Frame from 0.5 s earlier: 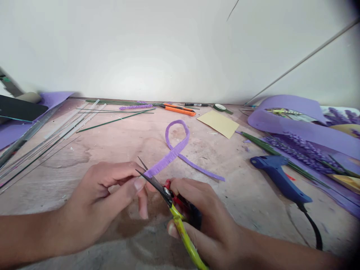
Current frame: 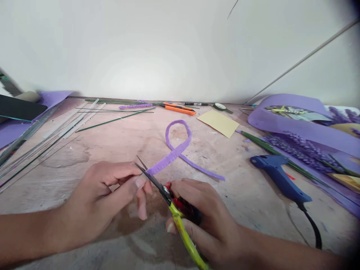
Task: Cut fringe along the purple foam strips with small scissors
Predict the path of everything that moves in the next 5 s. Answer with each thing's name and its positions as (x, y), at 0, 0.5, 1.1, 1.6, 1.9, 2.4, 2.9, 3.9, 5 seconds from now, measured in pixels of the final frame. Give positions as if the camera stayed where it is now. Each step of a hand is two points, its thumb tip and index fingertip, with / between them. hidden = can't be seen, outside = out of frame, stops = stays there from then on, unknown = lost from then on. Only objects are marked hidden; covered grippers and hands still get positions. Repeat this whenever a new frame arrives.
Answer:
looped purple foam strip: (176, 153) (177, 153) (176, 153) (181, 157) (178, 152) (179, 153) (175, 151) (175, 150) (169, 148)
left hand: (145, 175)/(152, 202) (146, 176)/(150, 200) (144, 177)/(153, 206) (146, 182)/(150, 211) (145, 175)/(140, 207) (143, 176)/(139, 203) (142, 177)/(137, 212) (142, 177)/(133, 211) (141, 179)/(135, 202)
right hand: (163, 216)/(183, 224) (163, 214)/(185, 224) (161, 213)/(183, 218) (160, 216)/(187, 220) (162, 212)/(188, 221) (160, 211)/(184, 214) (158, 212)/(184, 219) (159, 216)/(184, 219) (160, 215)/(188, 221)

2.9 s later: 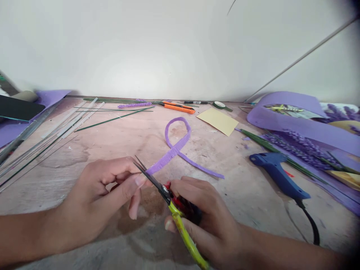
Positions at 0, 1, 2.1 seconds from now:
left hand: (141, 177)/(136, 212) (141, 178)/(133, 212) (140, 179)/(134, 203)

